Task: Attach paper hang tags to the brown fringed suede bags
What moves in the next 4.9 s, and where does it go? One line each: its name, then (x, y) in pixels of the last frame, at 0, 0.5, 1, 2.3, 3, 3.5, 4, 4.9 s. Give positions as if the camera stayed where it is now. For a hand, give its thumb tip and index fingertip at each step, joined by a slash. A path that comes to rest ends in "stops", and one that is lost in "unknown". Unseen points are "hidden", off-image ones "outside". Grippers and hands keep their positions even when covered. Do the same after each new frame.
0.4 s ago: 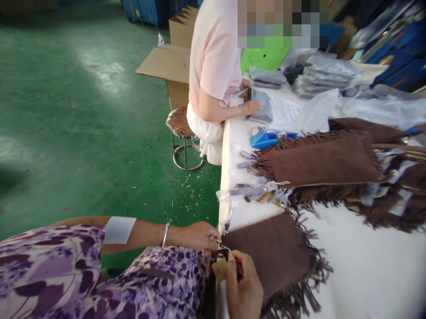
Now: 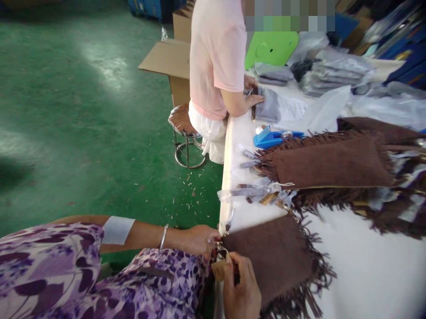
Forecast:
left hand: (211, 253)/(219, 252) (223, 248)/(220, 251) (225, 249)/(220, 249) (219, 248)/(219, 251) (221, 250)/(221, 248) (218, 252)/(219, 250) (217, 252)/(221, 255) (218, 247)/(218, 251)
right hand: (230, 263)/(228, 257) (228, 261)/(224, 258) (227, 258)/(225, 256) (225, 256)/(226, 250) (222, 254)/(224, 250) (221, 260)/(221, 252) (225, 246)/(224, 256) (225, 257)/(222, 253)

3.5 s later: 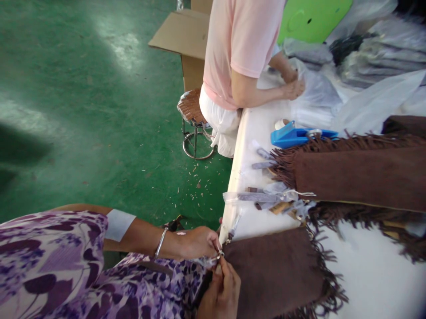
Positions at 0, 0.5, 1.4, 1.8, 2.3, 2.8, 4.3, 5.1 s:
brown fringed suede bag: (280, 273) (278, 272) (279, 271) (278, 271) (278, 273) (281, 284) (280, 286) (278, 297)
paper hang tag with string: hidden hidden hidden hidden (214, 269) (223, 261) (222, 260) (207, 268)
left hand: (217, 260)/(219, 256) (217, 258)/(220, 263) (218, 254)/(218, 257) (217, 255)/(219, 256) (218, 236)/(214, 238) (245, 241)/(239, 241) (226, 250)/(230, 255) (225, 267)/(220, 264)
right hand: (220, 270)/(220, 259) (226, 256)/(223, 263) (225, 267)/(221, 260) (224, 266)/(221, 260) (231, 274)/(231, 265) (229, 257)/(228, 252) (236, 263)/(232, 255) (232, 270)/(231, 259)

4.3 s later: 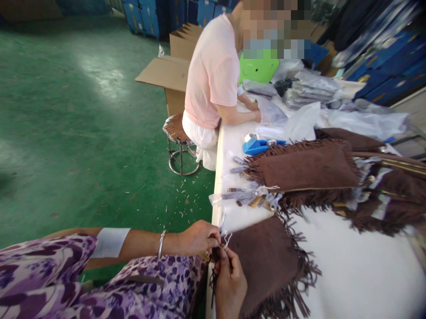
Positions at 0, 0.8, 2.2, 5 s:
brown fringed suede bag: (261, 262) (260, 270) (259, 279) (333, 193)
paper hang tag with string: (213, 253) (199, 262) (196, 258) hidden
left hand: (215, 242)/(219, 247) (215, 255)/(211, 256) (205, 269)/(212, 257) (292, 183)/(292, 172)
right hand: (225, 251)/(221, 250) (222, 258)/(220, 252) (203, 259)/(199, 261) (311, 213)/(348, 211)

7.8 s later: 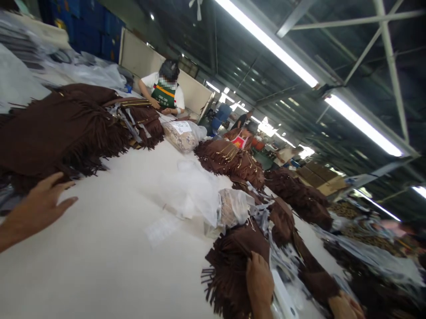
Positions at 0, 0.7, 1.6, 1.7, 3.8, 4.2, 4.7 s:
brown fringed suede bag: (236, 264) (194, 297) (85, 270) (99, 258) (118, 193) stops
paper hang tag with string: hidden hidden hidden hidden (246, 222) (249, 223) (238, 230)
left hand: (79, 202)/(86, 187) (180, 293)/(181, 286) (58, 238)/(69, 233) (85, 215)/(91, 214) (190, 230)/(198, 225) (250, 213)/(259, 208) (255, 207)/(257, 210)
right hand: (251, 259)/(251, 252) outside unknown

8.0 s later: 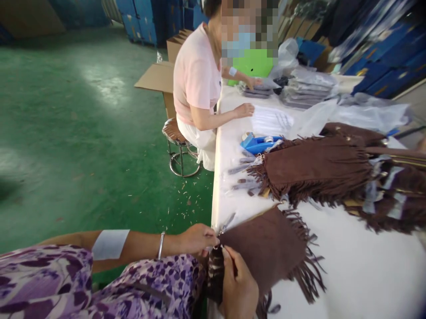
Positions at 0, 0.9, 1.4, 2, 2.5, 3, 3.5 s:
brown fringed suede bag: (270, 253) (262, 252) (262, 250) (263, 248) (261, 247) (262, 252) (260, 252)
left hand: (220, 241)/(213, 250) (202, 253)/(209, 255) (213, 244)/(211, 248) (214, 244)/(212, 249) (213, 248)/(210, 249) (208, 242)/(207, 243) (209, 226)/(208, 229)
right hand: (228, 255)/(226, 249) (216, 253)/(213, 256) (212, 250)/(213, 251) (216, 252)/(215, 250) unknown

